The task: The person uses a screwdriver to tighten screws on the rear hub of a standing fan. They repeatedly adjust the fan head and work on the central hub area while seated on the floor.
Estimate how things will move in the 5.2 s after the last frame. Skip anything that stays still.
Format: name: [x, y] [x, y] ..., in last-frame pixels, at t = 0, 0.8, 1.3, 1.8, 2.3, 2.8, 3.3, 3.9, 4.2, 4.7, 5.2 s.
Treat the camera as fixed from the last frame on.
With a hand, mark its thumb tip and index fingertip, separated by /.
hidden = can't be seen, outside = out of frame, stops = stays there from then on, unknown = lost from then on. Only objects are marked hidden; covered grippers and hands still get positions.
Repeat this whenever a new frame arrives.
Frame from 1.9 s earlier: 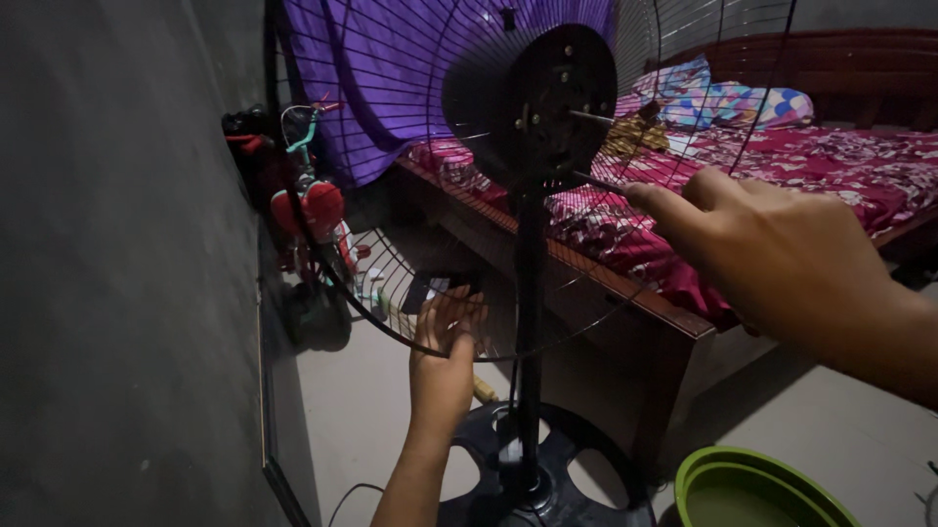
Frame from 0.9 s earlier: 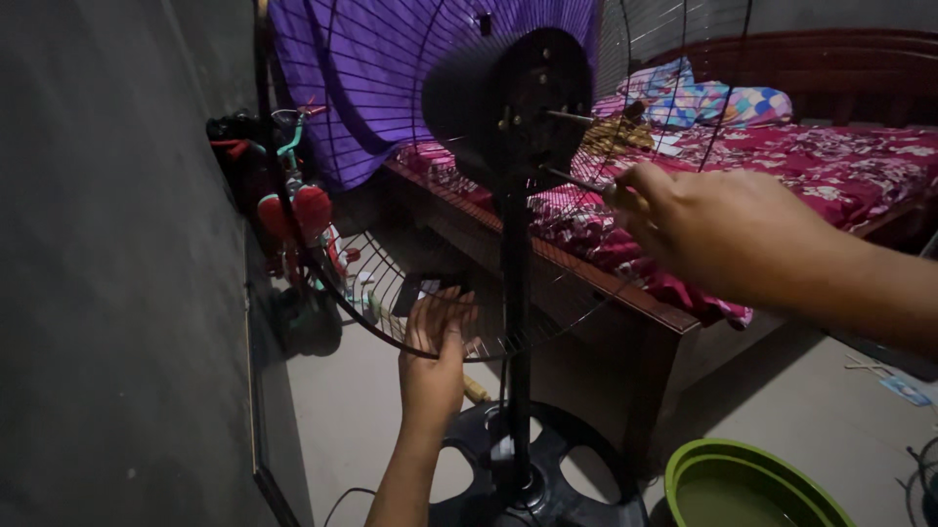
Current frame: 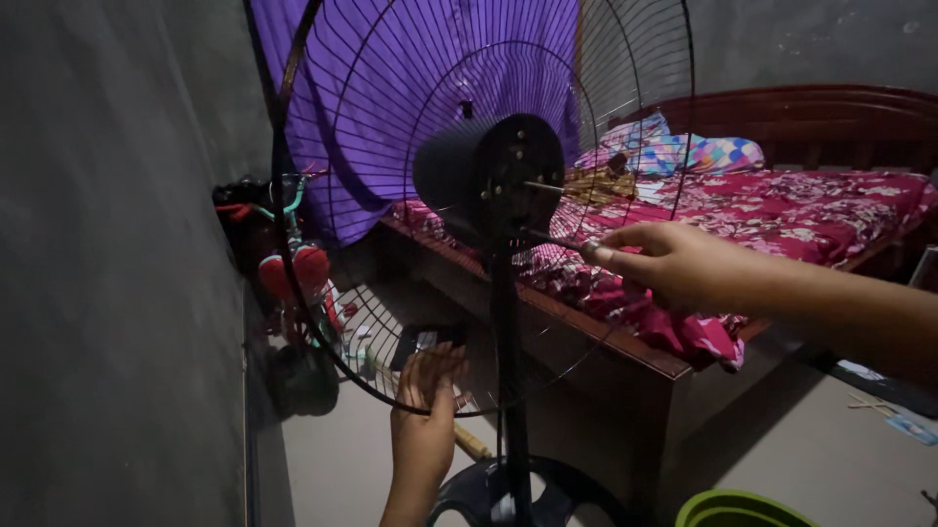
screwdriver with amber handle: [591, 253] [621, 297] [641, 332] [633, 378] [658, 430] [659, 454] [623, 442] [590, 438] [553, 486] outside outside
black standing fan with wire guard: [504, 220] [493, 224] [482, 223] [468, 227] [458, 222] [516, 462] stops
left hand: [446, 377]/[439, 346] [440, 367]/[436, 347] [439, 362]/[431, 342] [432, 365]/[424, 343] [443, 383]/[429, 363] [476, 400]/[464, 397] [555, 430]/[547, 415] [608, 472]/[565, 438] [587, 502]/[535, 459] outside outside
right hand: [594, 256]/[598, 255] [635, 335]/[623, 292] [660, 354]/[642, 323] [651, 406]/[638, 366] [678, 466]/[668, 428] [680, 494]/[662, 441] [650, 486]/[625, 437] [616, 462]/[589, 424] [596, 523]/[561, 470] outside outside

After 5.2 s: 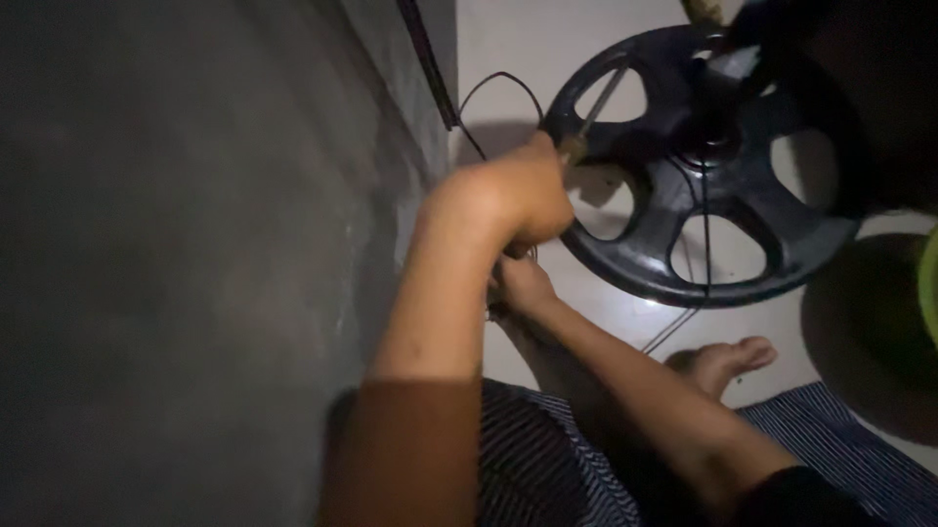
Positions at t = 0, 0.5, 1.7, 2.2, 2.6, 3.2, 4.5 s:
screwdriver with amber handle: [577, 142] [582, 145] [832, 184] [858, 201] [862, 183] [797, 134] outside
small metal screw: hidden hidden [830, 284] [875, 288] [911, 230] [859, 141] hidden
left hand: [540, 211]/[535, 159] [554, 207]/[536, 167] [883, 263]/[842, 230] [895, 283]/[863, 245] [920, 219]/[889, 219] [869, 137]/[851, 151] unknown
right hand: [483, 272]/[486, 254] [507, 266]/[506, 266] [846, 304]/[868, 287] [856, 310]/[883, 295] [894, 247]/[921, 229] [888, 247]/outside outside

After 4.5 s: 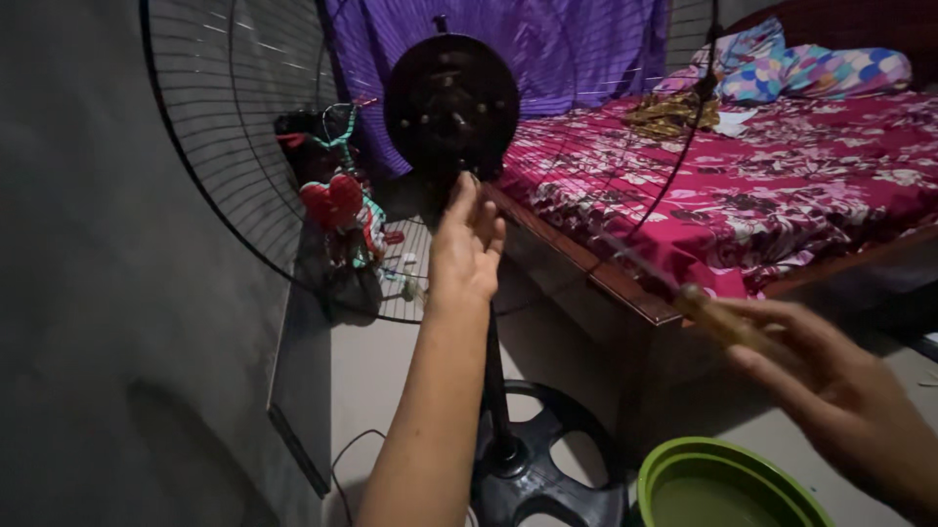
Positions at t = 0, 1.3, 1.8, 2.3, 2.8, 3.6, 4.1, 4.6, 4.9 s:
screwdriver with amber handle: [692, 300] [530, 184] [533, 185] [537, 180] [536, 184] [520, 189] [531, 183] [523, 173] [513, 162]
small metal screw: hidden [497, 163] [505, 172] [496, 157] [496, 162] [498, 164] [502, 155] [507, 147] [510, 134]
left hand: [463, 183]/[469, 178] [483, 173]/[497, 164] [487, 170]/[502, 160] [479, 164]/[493, 151] [480, 169]/[495, 157] [483, 167]/[499, 156] [482, 160]/[507, 151] [490, 154]/[507, 138] [497, 139]/[515, 128]
right hand: [741, 364]/[730, 316] [561, 226]/[536, 185] [602, 229]/[536, 179] [584, 223]/[542, 178] [589, 221]/[545, 179] [590, 230]/[525, 182] [578, 236]/[541, 184] [578, 225]/[531, 174] [569, 212]/[519, 162]

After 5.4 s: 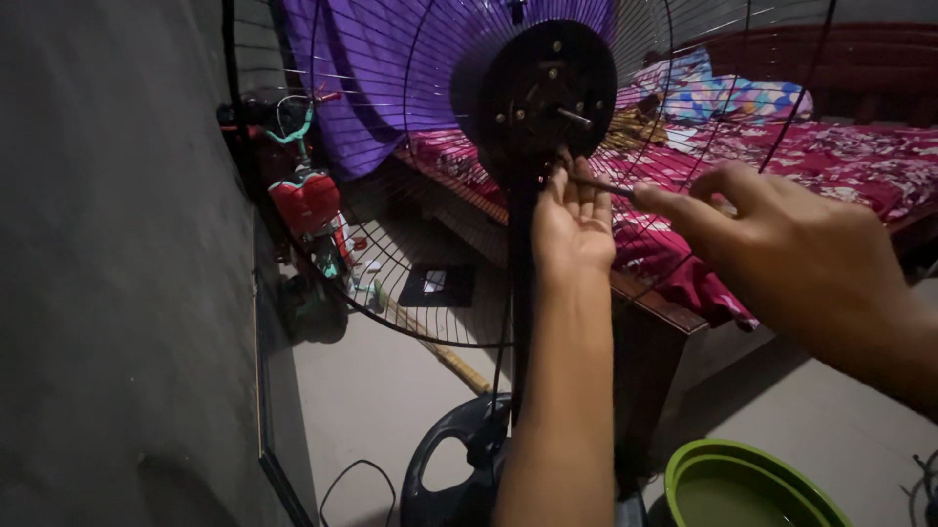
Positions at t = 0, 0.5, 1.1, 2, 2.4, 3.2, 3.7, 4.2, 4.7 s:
screwdriver with amber handle: [633, 195] [685, 192] [611, 168] [602, 148] [604, 130] [589, 121] [639, 192] [637, 182] [619, 170]
black standing fan with wire guard: [539, 139] [533, 129] [538, 131] [538, 131] [538, 131] [542, 119] [537, 122] stops
small metal screw: hidden hidden [564, 190] [550, 154] [553, 149] hidden hidden hidden hidden
left hand: [555, 172]/[563, 157] [556, 197]/[558, 186] [551, 200]/[566, 195] [545, 159]/[543, 161] [544, 162]/[546, 152] [542, 149]/[535, 135] [535, 146]/[528, 139] [536, 146]/[529, 141] [529, 150]/[531, 144]
right hand: [698, 238]/[649, 194] [655, 237]/[687, 213] [577, 196]/[579, 187] [566, 171]/[562, 152] [569, 152]/[569, 141] [562, 145]/[591, 153] [635, 230]/[644, 193] [654, 212]/[662, 177] [651, 201]/[651, 169]

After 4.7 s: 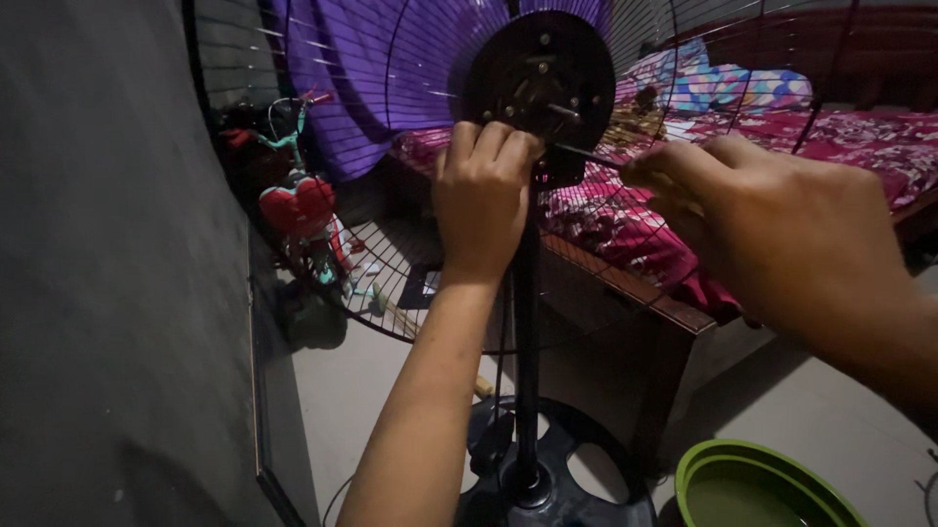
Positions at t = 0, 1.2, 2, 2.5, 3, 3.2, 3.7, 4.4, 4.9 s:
screwdriver with amber handle: [623, 170] [626, 168] [619, 171] [613, 173] [625, 172] [620, 173] [620, 175] [611, 164] [604, 155]
left hand: [529, 150]/[530, 144] [534, 149]/[530, 141] [532, 146]/[526, 138] [532, 147]/[530, 140] [528, 152]/[527, 140] [527, 151]/[527, 140] [526, 154]/[529, 144] [533, 144]/[524, 127] [532, 145]/[521, 118]
right hand: [657, 202]/[657, 168] [662, 214]/[649, 166] [676, 213]/[637, 170] [654, 216]/[635, 171] [644, 207]/[665, 173] [645, 211]/[679, 180] [644, 211]/[671, 149] [628, 189]/[669, 166] [629, 175]/[658, 148]

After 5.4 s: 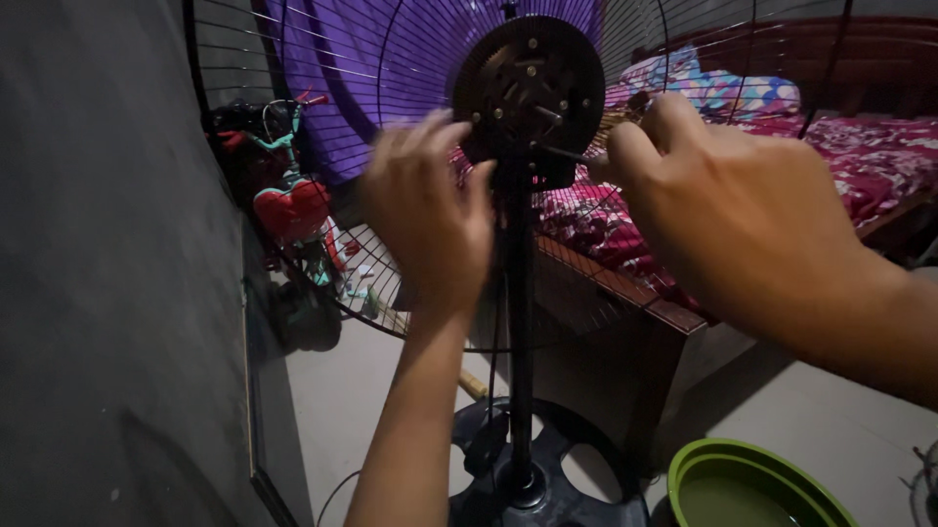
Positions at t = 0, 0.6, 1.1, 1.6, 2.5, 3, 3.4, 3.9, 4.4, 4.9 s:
screwdriver with amber handle: [595, 164] [590, 154] [588, 138] [586, 126] [597, 163] [597, 160] [595, 160] [608, 159] [606, 158] [591, 149]
black standing fan with wire guard: [525, 129] [527, 133] [516, 181] [511, 130] [513, 158] [512, 155] [516, 151] [522, 152] [519, 146] [511, 143]
left hand: [487, 165]/[451, 131] [337, 241]/[256, 207] [350, 240]/[284, 201] [358, 259]/[284, 205] [361, 284]/[321, 224] [356, 279]/[322, 224] [358, 278]/[311, 216] [359, 280]/[317, 220] stops
right hand: [639, 176]/[641, 136] [629, 186]/[634, 152] [604, 155]/[612, 150] [595, 141]/[638, 151] [611, 175]/[638, 153] [619, 175]/[644, 141] [607, 183]/[638, 157] [615, 169]/[646, 138] [619, 177]/[643, 148] [608, 164]/[625, 147]

